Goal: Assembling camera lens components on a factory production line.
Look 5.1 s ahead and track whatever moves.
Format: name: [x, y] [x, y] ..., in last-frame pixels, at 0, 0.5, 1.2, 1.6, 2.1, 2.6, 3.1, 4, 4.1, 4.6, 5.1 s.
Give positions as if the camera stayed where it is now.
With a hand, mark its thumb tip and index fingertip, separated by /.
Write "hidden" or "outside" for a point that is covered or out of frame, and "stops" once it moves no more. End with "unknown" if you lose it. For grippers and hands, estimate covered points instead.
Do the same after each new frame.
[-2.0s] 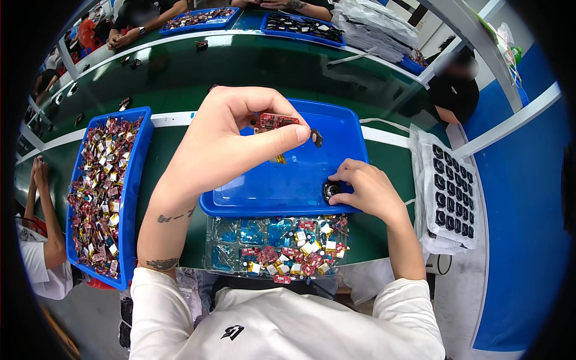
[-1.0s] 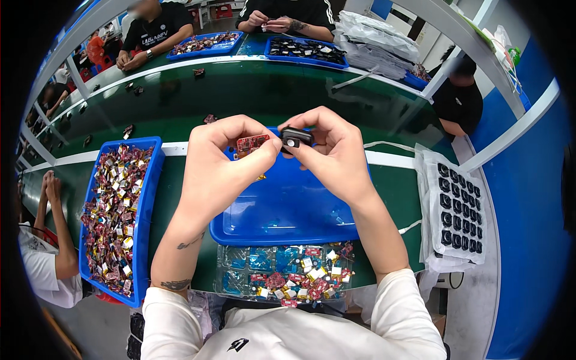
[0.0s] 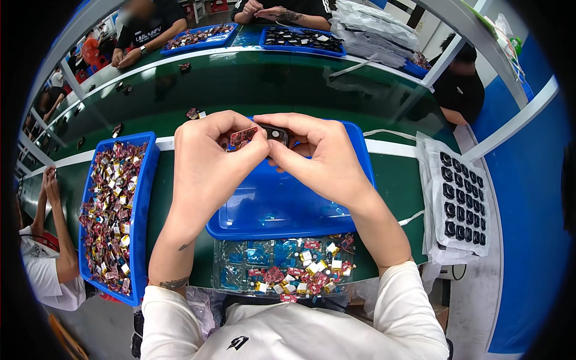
red circuit board: [243, 137] [270, 124] [280, 128] [267, 121] [271, 106] hidden hidden hidden hidden hidden hidden
black lens housing: [275, 135] [289, 125] [299, 125] [285, 127] [269, 102] hidden hidden hidden hidden hidden hidden
clear plastic compartment tray: [461, 199] [461, 199] [461, 199] [461, 199] [461, 199] [461, 199] [459, 198] [454, 189] [455, 189] [405, 128] [294, 90]
white liner sheet: [457, 199] [457, 199] [457, 199] [457, 199] [457, 199] [457, 199] [458, 197] [455, 190] [455, 190] [404, 127] [294, 89]
left hand: [258, 135]/[253, 133] [268, 131]/[262, 131] [275, 142]/[270, 135] [272, 129]/[265, 122] [267, 100]/[257, 103] [401, 154]/[397, 153] [448, 194]/[442, 194] [443, 174]/[442, 160] [443, 173]/[442, 160] [371, 110]/[365, 90] [238, 98]/[233, 75]
right hand: [271, 142]/[261, 119] [290, 122]/[277, 106] [297, 125]/[290, 109] [287, 130]/[283, 114] [389, 75]/[385, 71] [433, 155]/[429, 151] [481, 240]/[482, 241] [485, 221]/[481, 220] [484, 221]/[481, 219] [457, 175]/[459, 169] [351, 122]/[360, 117]

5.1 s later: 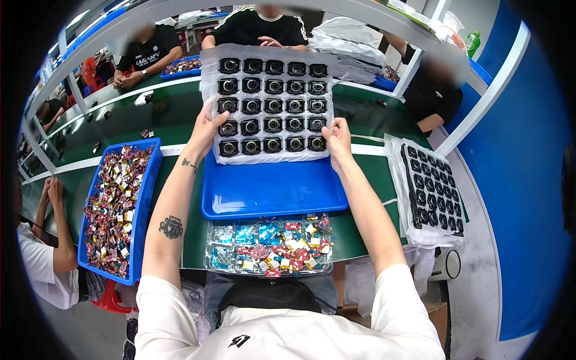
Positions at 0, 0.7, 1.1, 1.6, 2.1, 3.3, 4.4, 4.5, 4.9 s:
clear plastic compartment tray: [273, 106] [275, 101] [275, 100] [274, 95] [273, 99] [429, 164] [410, 341] [413, 336] hidden
white liner sheet: [273, 106] [275, 101] [275, 100] [274, 95] [272, 99] [421, 177] [403, 291] [404, 283] [393, 274]
left hand: [228, 112]/[224, 94] [229, 101]/[228, 88] [218, 93]/[219, 88] [207, 96]/[210, 93] [206, 109]/[217, 98] [349, 63]/[359, 39] [397, 274]/[407, 275] [397, 290]/[408, 292] [403, 288]/[416, 279]
right hand: [321, 128]/[328, 124] [329, 102]/[328, 104] [336, 100]/[331, 109] [347, 98]/[336, 105] [335, 103]/[327, 105] [482, 186]/[516, 184] [386, 337]/[404, 343] [384, 312]/[407, 310] [404, 274]/[420, 269]

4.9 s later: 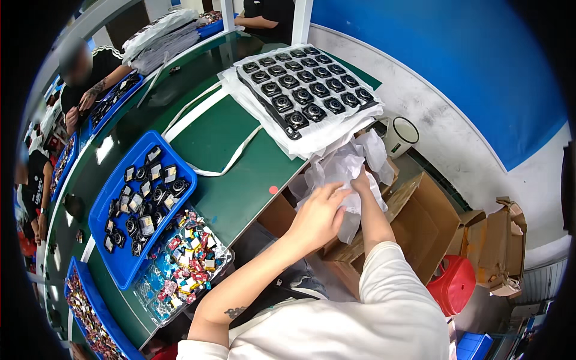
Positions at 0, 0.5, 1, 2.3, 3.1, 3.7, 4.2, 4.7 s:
white liner sheet: [340, 184] [231, 278] stops
black plastic compartment tray: [304, 88] [296, 85] [300, 86] [298, 90] [218, 132] [157, 225] [147, 242] [134, 239]
white liner sheet: [306, 87] [298, 85] [303, 85] [301, 88] [232, 124] [174, 205] [156, 222] [140, 217]
left hand: [340, 209]/[347, 190] [290, 127]/[266, 117] [265, 93]/[263, 96] [260, 102]/[257, 80] [167, 177]/[156, 148] [124, 270]/[116, 246] [116, 300]/[109, 277] [128, 319]/[120, 285]
right hand: [353, 176]/[365, 159] [363, 113]/[359, 119] [340, 108]/[340, 122] [334, 98]/[341, 85] [245, 161]/[259, 124] [179, 268]/[176, 222] [184, 243]/[180, 202] [155, 186]/[169, 166]

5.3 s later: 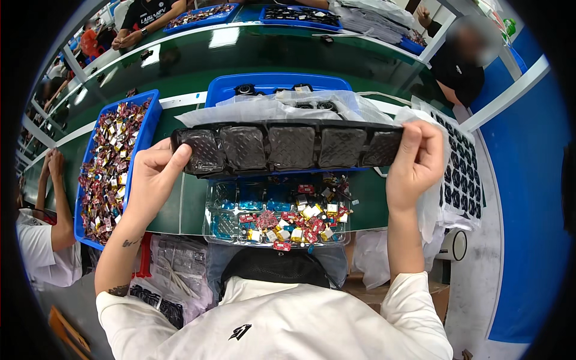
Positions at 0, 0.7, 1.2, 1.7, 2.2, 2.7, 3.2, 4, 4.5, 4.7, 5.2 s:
black plastic compartment tray: [288, 147] [281, 172] [287, 131] [285, 71] [306, 63] [318, 52] [372, 65] [519, 223] [420, 327] [401, 332] [411, 305]
white liner sheet: [311, 108] [294, 167] [264, 75] [451, 143] [444, 124] [389, 120] [302, 131] [502, 182] [403, 275] [419, 270] [402, 245]
black lens housing: hidden [192, 127] hidden hidden hidden [194, 127] [181, 110] hidden hidden hidden hidden
left hand: [192, 155]/[186, 168] [209, 215]/[207, 198] [193, 124]/[193, 104] [171, 47]/[172, 31] [176, 55]/[185, 32] [199, 142]/[196, 130] [191, 123]/[189, 106] [460, 223]/[485, 168] [372, 272]/[371, 278] [386, 265]/[388, 268] [381, 277]/[399, 260]
right hand: [407, 123]/[403, 128] [385, 209]/[394, 186] [438, 97]/[433, 94] [460, 15]/[446, 20] [409, 6]/[404, 2] [411, 28]/[407, 27] [479, 37]/[470, 37] [519, 224]/[517, 213] outside/[403, 354] [392, 350]/[393, 359] [372, 248]/[379, 240]

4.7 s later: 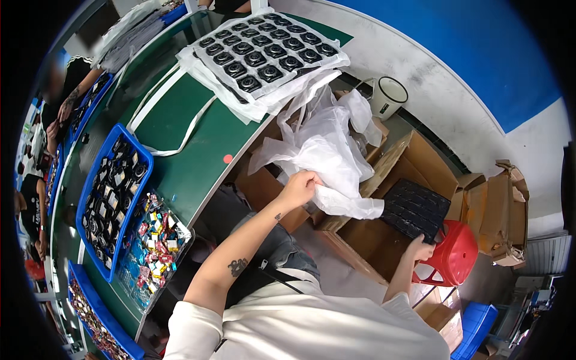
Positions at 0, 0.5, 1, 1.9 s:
black plastic compartment tray: [414, 210] [377, 193] [377, 193] hidden
white liner sheet: [326, 166] [319, 149] [325, 162] [302, 160]
left hand: [311, 185]/[317, 186] [297, 210]/[295, 179] [267, 241]/[270, 228] [239, 77]/[232, 83]
right hand: [424, 232]/[434, 238] [308, 174]/[307, 162] [298, 197]/[303, 199] [328, 49]/[342, 50]

